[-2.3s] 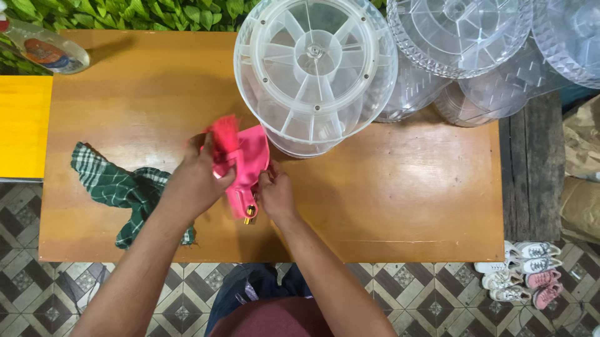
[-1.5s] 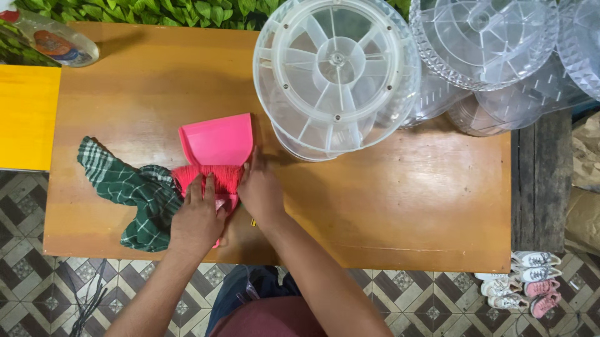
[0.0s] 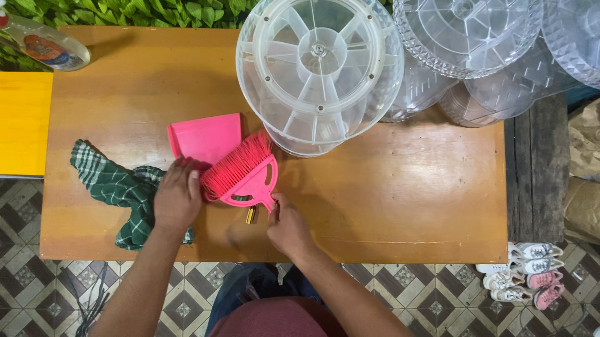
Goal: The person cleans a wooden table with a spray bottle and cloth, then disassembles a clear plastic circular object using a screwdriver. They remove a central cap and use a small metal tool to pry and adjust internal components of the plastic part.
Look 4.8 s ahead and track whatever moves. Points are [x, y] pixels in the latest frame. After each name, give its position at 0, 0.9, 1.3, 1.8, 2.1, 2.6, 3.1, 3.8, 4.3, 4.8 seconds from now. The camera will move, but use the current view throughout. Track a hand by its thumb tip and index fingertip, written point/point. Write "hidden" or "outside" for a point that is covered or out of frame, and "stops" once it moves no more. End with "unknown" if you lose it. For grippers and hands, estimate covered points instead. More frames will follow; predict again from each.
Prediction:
pink hand brush: [246, 176] [417, 186] [427, 184] stops
pink dustpan: [206, 142] [201, 151] stops
green checked cloth: [127, 192] [127, 192] [127, 192] [127, 192] [127, 192] [127, 192] [113, 184] [102, 182] [93, 171] [91, 169]
spray bottle: [45, 47] [45, 47] [45, 47] [45, 47] [45, 47] [45, 47] [45, 47] [45, 47] [45, 47] [60, 52]
left hand: [195, 171]/[192, 161] [209, 185]/[201, 169] [257, 221]/[241, 192] [264, 234]/[257, 205] [257, 242]/[252, 208] [241, 246]/[225, 211] [177, 212]/[148, 180] [130, 177]/[100, 139] [129, 168]/[102, 133] [126, 166]/[102, 136]
right hand: [274, 208]/[274, 196] [410, 215]/[425, 218] [319, 225]/[335, 204] [273, 225]/[288, 200] [271, 226]/[284, 202] [245, 230]/[257, 201] [180, 198]/[186, 170] [126, 157]/[134, 127] [108, 113]/[117, 87] [51, 65]/[65, 36]

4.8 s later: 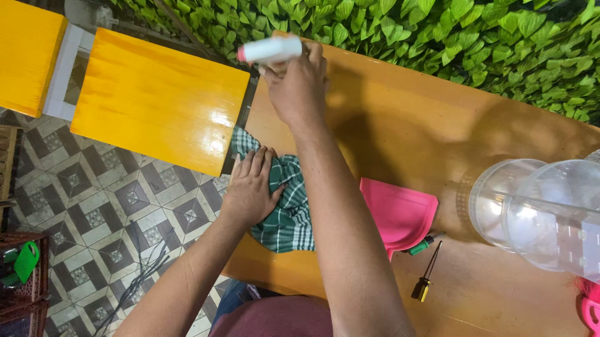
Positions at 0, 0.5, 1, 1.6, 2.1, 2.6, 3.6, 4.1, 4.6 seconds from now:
green checked cloth: [283, 201] [286, 211] [300, 249] [322, 279] [356, 280] [370, 326] [381, 274] [416, 308] outside
spray bottle: [279, 61] [305, 144] [314, 197] [351, 294] [365, 298] [368, 289] [388, 312] [463, 314] [500, 302]
left hand: [284, 186]/[269, 148] [279, 200]/[273, 161] [282, 234]/[280, 201] [314, 279]/[309, 249] [357, 295]/[344, 274] [367, 308]/[358, 286] [396, 315]/[380, 281] [446, 322]/[459, 317] [482, 310]/[486, 292]
right hand: [264, 71]/[289, 44] [289, 143]/[311, 129] [313, 206]/[326, 189] [353, 306]/[364, 284] [410, 332]/[425, 305] [422, 309]/[446, 287] [441, 311]/[472, 294] [476, 311]/[512, 293] [514, 312]/[548, 293]

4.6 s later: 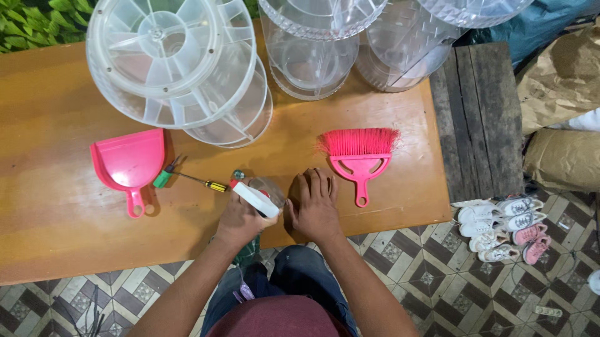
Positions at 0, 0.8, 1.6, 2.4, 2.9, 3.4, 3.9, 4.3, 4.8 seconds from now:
pink dustpan: [129, 162] [129, 162] [129, 162] [129, 162] [129, 162] [131, 169] [56, 187] [49, 192] [42, 187]
green checked cloth: [246, 251] [270, 233] [391, 183] [406, 181] stops
spray bottle: [260, 197] [297, 173] [304, 173] [314, 179] stops
stubby green screwdriver: [165, 176] [165, 176] [165, 176] [165, 176] [165, 176] [159, 180] [161, 180] [188, 179] [225, 172]
yellow-handled screwdriver: [212, 185] [212, 185] [212, 185] [212, 185] [212, 185] [224, 188] [246, 194] [282, 199] [301, 172]
left hand: [277, 212]/[269, 196] [302, 196]/[291, 165] [303, 197]/[302, 175] [282, 225]/[268, 191] [216, 220]/[202, 200] [151, 210]/[140, 188] [76, 227]/[66, 208] [72, 225]/[54, 208] [139, 210]/[122, 188]
right hand: [289, 200]/[303, 171] [273, 243]/[292, 205] [402, 204]/[418, 196] [286, 238]/[287, 212] [238, 207]/[245, 179] [172, 194]/[160, 173] [210, 195]/[202, 172] [251, 192]/[248, 171] [294, 179]/[297, 162]

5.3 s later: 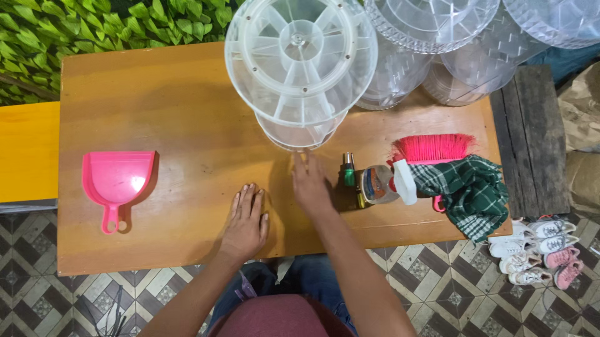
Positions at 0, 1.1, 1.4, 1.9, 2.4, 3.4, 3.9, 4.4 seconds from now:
clear plastic tiered round rack: [301, 62] [283, 140] [277, 151] [274, 149] [266, 146] [272, 150] stops
clear plastic spoked disc: [298, 40] [281, 133] [273, 145] [269, 141] [259, 137] [270, 142] [260, 143] [264, 144]
left hand: [266, 215]/[257, 190] [264, 219]/[256, 200] [261, 221]/[256, 203] [255, 212]/[254, 195] [252, 210]/[252, 194] [180, 179]/[186, 179] [201, 151]/[197, 137] [210, 146]/[206, 133]
right hand: [295, 174]/[297, 154] [294, 214]/[294, 205] [294, 224]/[292, 212] [304, 221]/[304, 211] [309, 213]/[311, 198] [362, 173]/[361, 165] [302, 129]/[314, 112] [309, 124]/[319, 123]

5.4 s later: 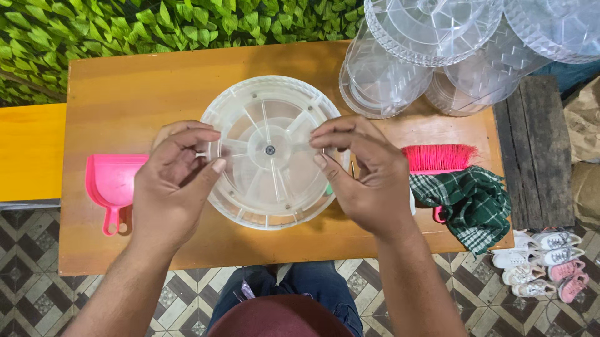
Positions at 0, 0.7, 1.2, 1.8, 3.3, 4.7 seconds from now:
stubby green screwdriver: [329, 188] [329, 188] [329, 188] [337, 182] [287, 160] [262, 153]
clear plastic spoked disc: [270, 150] [274, 153] [275, 153] [260, 155] stops
left hand: [221, 165]/[215, 139] [230, 162]/[214, 112] [239, 159]/[223, 117] [225, 162]/[216, 120] [219, 160]/[205, 125] [226, 158]/[213, 127]
right hand: [316, 158]/[316, 148] [317, 156]/[322, 123] [363, 201]/[365, 201] [326, 197]/[338, 188] [285, 182]/[292, 152] [260, 171]/[263, 133]

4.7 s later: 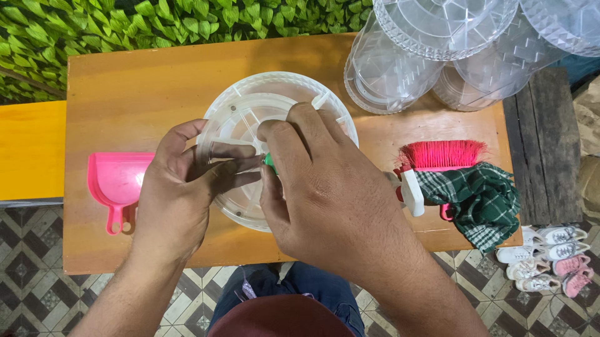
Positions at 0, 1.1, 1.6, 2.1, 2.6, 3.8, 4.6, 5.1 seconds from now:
stubby green screwdriver: [270, 161] [294, 154] [276, 175] [277, 177] [278, 182] [374, 169] [385, 210] [375, 225]
clear plastic spoked disc: [262, 159] [265, 160] [264, 162] [265, 163] [259, 166] [275, 192] [287, 218] [265, 229]
left hand: [230, 161]/[216, 128] [226, 165]/[212, 128] [222, 163]/[213, 127] [225, 164]/[215, 130] [220, 166]/[211, 129] [239, 218]/[235, 217] [238, 219]/[259, 183] [234, 226]/[254, 212]
right hand: [267, 180]/[270, 140] [295, 182]/[284, 142] [272, 182]/[269, 155] [273, 180]/[267, 163] [265, 185]/[266, 162] [347, 167]/[332, 136] [355, 207]/[348, 170] [368, 226]/[371, 216]

